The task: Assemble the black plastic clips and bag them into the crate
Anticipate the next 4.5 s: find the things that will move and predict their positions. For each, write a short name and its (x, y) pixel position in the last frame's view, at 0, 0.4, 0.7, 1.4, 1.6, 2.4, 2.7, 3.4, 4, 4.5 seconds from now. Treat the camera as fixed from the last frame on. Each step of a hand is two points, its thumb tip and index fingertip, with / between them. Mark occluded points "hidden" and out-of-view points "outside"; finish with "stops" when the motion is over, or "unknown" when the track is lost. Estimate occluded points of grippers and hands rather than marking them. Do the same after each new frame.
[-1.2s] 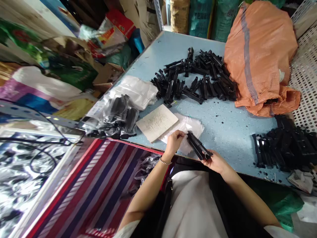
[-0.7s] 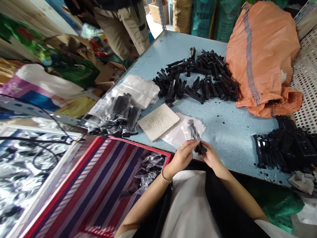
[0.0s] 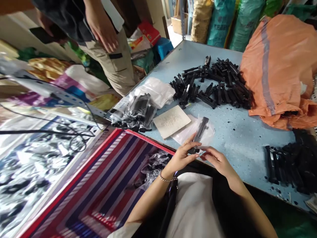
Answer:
small bundle of black plastic clips: (199, 134) (118, 97) (125, 112) hidden hidden hidden hidden hidden hidden hidden
clear plastic bag: (201, 132) (120, 94) (124, 108) hidden hidden hidden hidden hidden hidden hidden
bunch of loose black plastic clips: (186, 90) (186, 90) (186, 90) (186, 90) (187, 91) (212, 104) stops
bunch of loose black plastic clips: (217, 95) (217, 95) (217, 95) (217, 95) (217, 94) (235, 111) (238, 113) stops
long black plastic clip: hidden hidden hidden hidden hidden hidden (236, 128) (227, 148) (229, 148) (228, 139)
left hand: (199, 156)/(202, 145) (126, 115)/(129, 110) (123, 118)/(125, 111) (176, 94)/(171, 86) (189, 80)/(179, 78) (215, 100)/(210, 94) (240, 124)/(236, 120) (236, 144)/(230, 145) (237, 142)/(232, 144) (233, 135)/(230, 139)
right hand: (204, 155)/(200, 150) (211, 150)/(208, 150) (210, 150)/(208, 150) (216, 126)/(214, 126) (208, 109)/(210, 99) (236, 124)/(237, 120) (236, 139)/(238, 130) (240, 139)/(237, 143) (243, 133)/(237, 144) (230, 154)/(226, 164)

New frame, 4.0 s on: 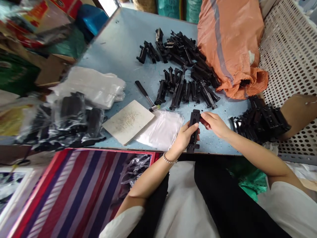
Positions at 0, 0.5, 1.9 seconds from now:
long black plastic clip: (194, 131) (190, 123) (205, 135)
left hand: (199, 123)/(198, 126) (194, 117)/(194, 121) (203, 125)/(199, 119)
right hand: (203, 112)/(202, 124) (196, 137)/(197, 146) (208, 100)/(210, 105)

